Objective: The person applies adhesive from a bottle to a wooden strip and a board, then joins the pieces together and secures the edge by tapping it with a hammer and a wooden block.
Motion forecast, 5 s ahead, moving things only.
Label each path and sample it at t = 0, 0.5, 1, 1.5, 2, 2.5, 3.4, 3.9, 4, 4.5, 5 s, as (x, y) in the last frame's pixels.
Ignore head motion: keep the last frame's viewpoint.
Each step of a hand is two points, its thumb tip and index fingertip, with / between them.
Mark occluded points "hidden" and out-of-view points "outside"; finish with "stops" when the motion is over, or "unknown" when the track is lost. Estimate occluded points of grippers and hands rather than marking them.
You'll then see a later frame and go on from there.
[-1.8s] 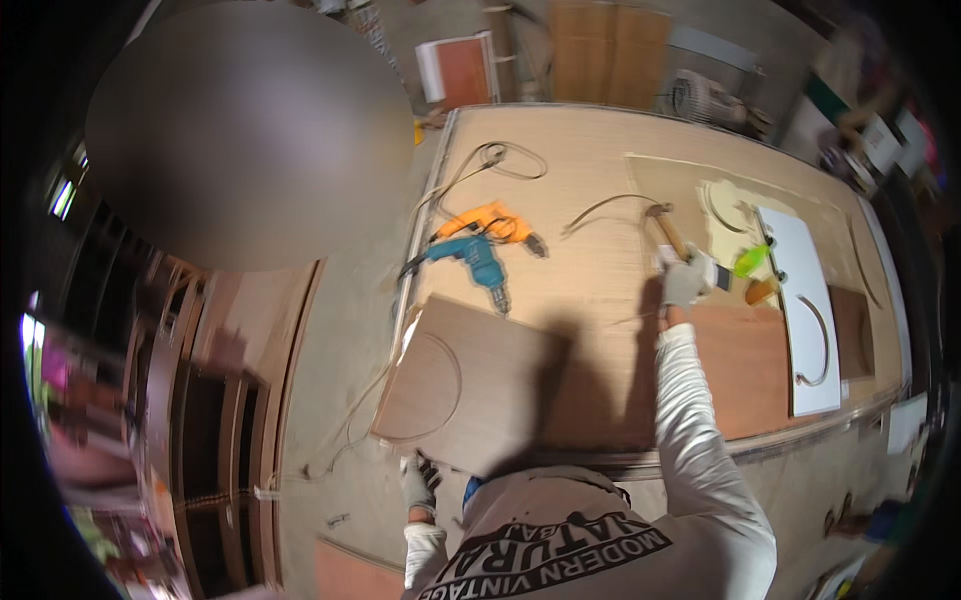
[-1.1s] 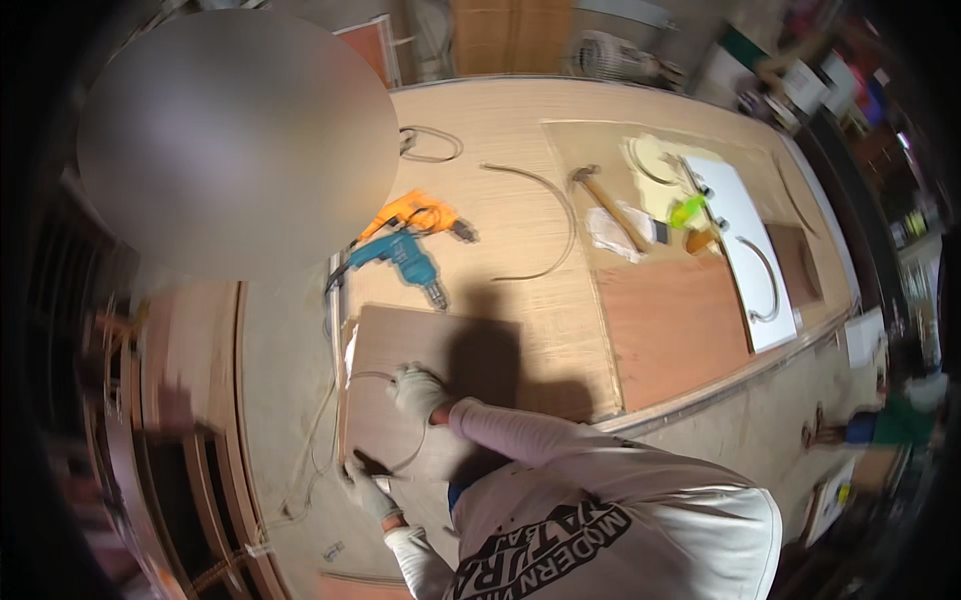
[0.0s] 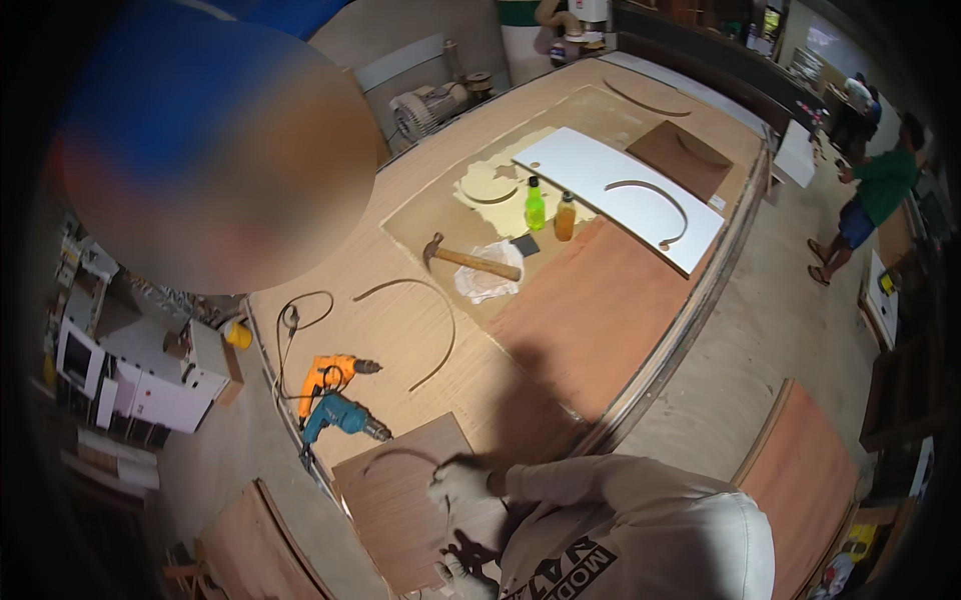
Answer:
brown laminated plywood board: (408, 502) (424, 500) (431, 510) (443, 512) (425, 511) (433, 484) (591, 325) (591, 312) (597, 310) (607, 297) (622, 308)
long curved brown edge-banding strip: (441, 472) (500, 291) stops
left hand: (447, 556)/(443, 556) (433, 565)/(425, 566) (383, 570)/(379, 578) (404, 592)/(409, 589) outside/(378, 588) (431, 583)/(417, 583) (549, 392)/(521, 383) (550, 356)/(535, 342) (555, 359)/(541, 344) (556, 371)/(545, 361) (477, 347)/(461, 326)
right hand: (445, 500)/(442, 494) (494, 293)/(498, 300) (421, 442)/(413, 423) (364, 463)/(362, 447) (347, 454)/(353, 451) (378, 365)/(390, 379) (703, 223)/(674, 234) (685, 205)/(662, 222) (688, 207)/(668, 218) (696, 211)/(687, 205) (701, 221)/(692, 213)

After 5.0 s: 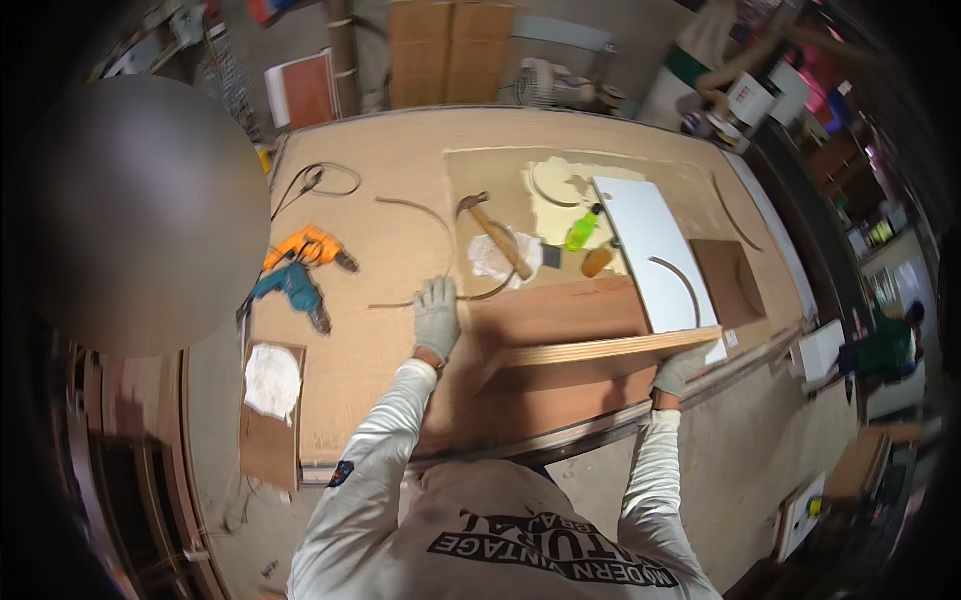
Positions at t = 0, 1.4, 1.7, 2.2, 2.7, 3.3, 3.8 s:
brown laminated plywood board: (593, 364) (585, 367) (579, 360) (590, 344) (600, 350) (606, 359) (606, 359)
long curved brown edge-banding strip: (508, 276) (502, 281) (502, 296) (671, 314) (668, 320) (669, 337) (672, 350)
left hand: (451, 311)/(449, 284) (453, 272)/(451, 277) (467, 232)/(452, 223) (581, 294)/(572, 271) (588, 308)/(576, 281) (589, 297)/(574, 272) (609, 326)/(591, 286)
right hand: (709, 343)/(706, 330) (710, 341)/(698, 329) (705, 341)/(705, 331) (705, 336)/(675, 335) (722, 330)/(690, 312) (748, 308)/(715, 278) (758, 318)/(736, 296)

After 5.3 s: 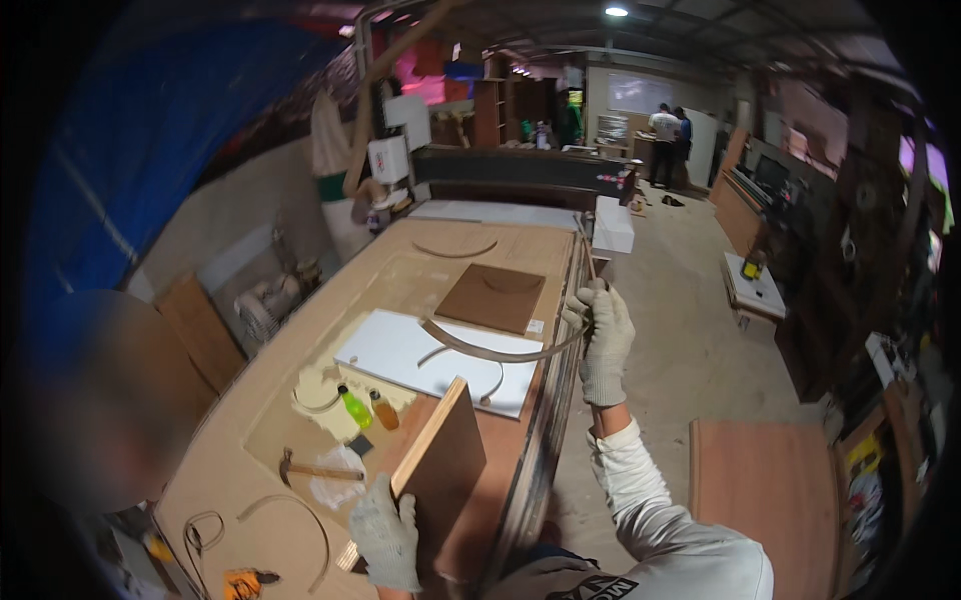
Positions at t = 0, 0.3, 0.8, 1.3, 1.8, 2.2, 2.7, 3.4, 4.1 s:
brown laminated plywood board: (438, 472) (442, 469) (430, 471) (420, 503) (405, 533) stops
long curved brown edge-banding strip: (553, 349) (562, 277) (505, 320) (472, 460) (381, 487) (391, 501) (386, 496) stops
left hand: (412, 501)/(386, 481) (408, 495)/(382, 473) (400, 512)/(380, 491) (381, 556)/(351, 532) (367, 545)/(341, 519) (369, 544)/(341, 519) (365, 537)/(338, 521) (369, 539)/(338, 531) (372, 533)/(340, 526)
right hand: (595, 296)/(590, 284) (559, 299)/(573, 263) (522, 341)/(513, 307) (493, 479)/(463, 445) (394, 510)/(377, 486) (403, 523)/(378, 495) (402, 511)/(383, 485) (407, 499)/(380, 479) (404, 492)/(379, 473)

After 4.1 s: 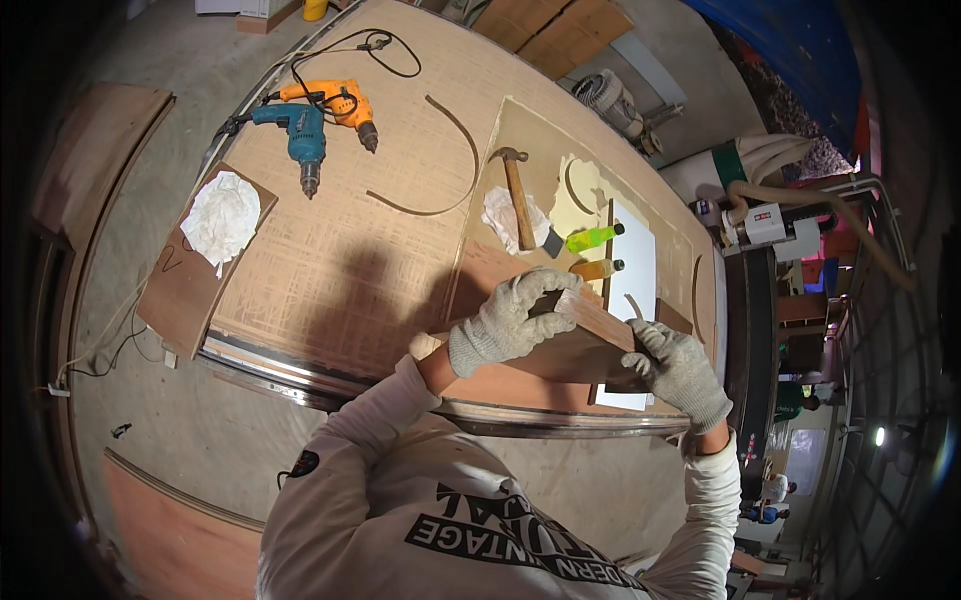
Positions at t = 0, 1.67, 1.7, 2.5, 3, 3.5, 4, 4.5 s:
long curved brown edge-banding strip: (628, 339) (624, 304) stops
left hand: (569, 323)/(572, 283) (557, 284)/(567, 258) (557, 282)/(568, 255) (537, 272)/(551, 244) (540, 274)/(548, 229) (545, 285)/(550, 247) (550, 275)/(553, 239) (540, 277)/(560, 231)
right hand: (626, 361)/(634, 326) (619, 316)/(623, 306) stops

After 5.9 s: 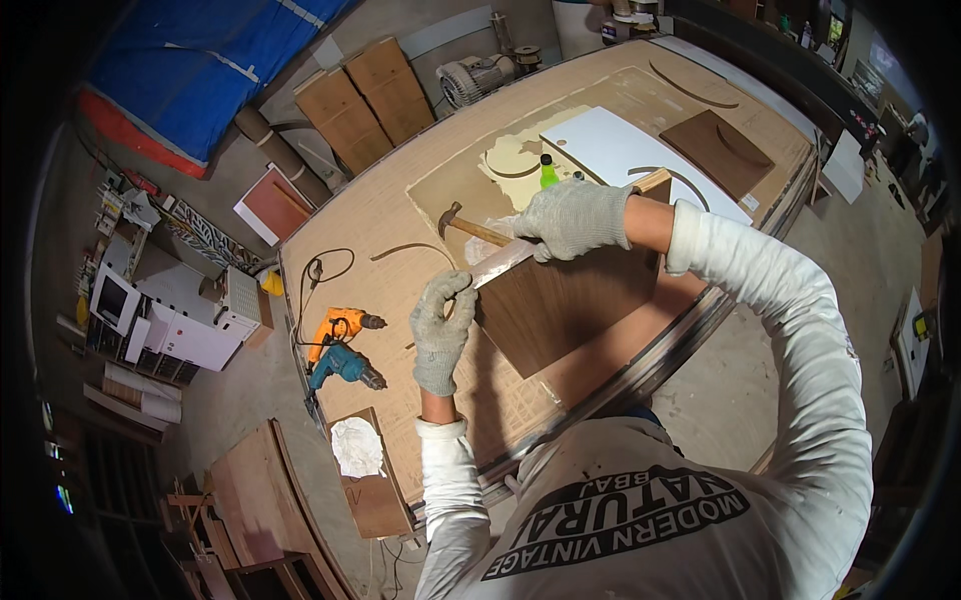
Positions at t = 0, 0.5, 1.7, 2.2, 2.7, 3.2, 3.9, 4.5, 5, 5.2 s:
left hand: (470, 294)/(466, 282) (470, 295)/(465, 283) (474, 297)/(470, 278) (491, 288)/(479, 270) (487, 285)/(479, 269) (494, 286)/(485, 271) (490, 286)/(474, 261) (486, 293)/(476, 274) stops

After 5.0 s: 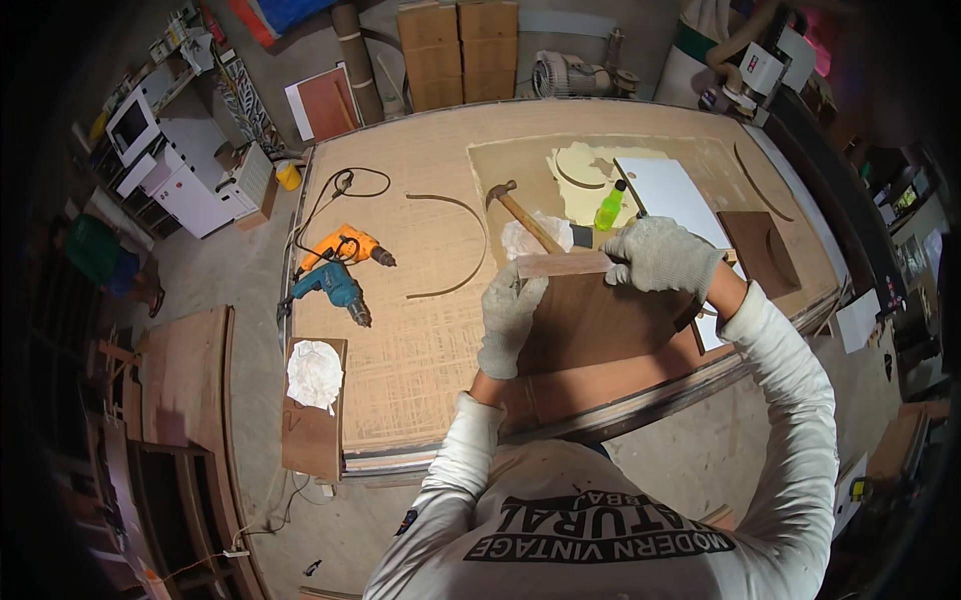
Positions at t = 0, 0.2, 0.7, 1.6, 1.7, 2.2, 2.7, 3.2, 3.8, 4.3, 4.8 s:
brown laminated plywood board: (601, 318) (597, 318) (603, 319) (605, 318) (606, 318) (603, 318) (605, 317) (611, 318) (627, 316) (637, 316) (644, 316)
long curved brown edge-banding strip: (613, 262) (611, 263) (612, 261) (608, 257) (609, 258) (607, 257) (608, 257) (614, 258) (645, 252) (676, 256) (679, 251)
left hand: (541, 278)/(540, 262) (537, 279)/(535, 256) (527, 263)/(534, 252) (525, 284)/(528, 261) (526, 283)/(529, 260) (527, 281)/(531, 260) (532, 274)/(532, 264) (558, 269)/(552, 246) (589, 272)/(586, 235) (587, 273)/(584, 246) (584, 273)/(584, 245)
right hand: (614, 279)/(623, 262) (613, 278)/(622, 262) (615, 276)/(623, 261) (612, 271)/(619, 257) (612, 271)/(619, 257) (610, 269)/(614, 255) (610, 270)/(612, 255) (610, 271)/(614, 258) (640, 271)/(629, 230) (686, 281)/(677, 252) (698, 270)/(689, 241)

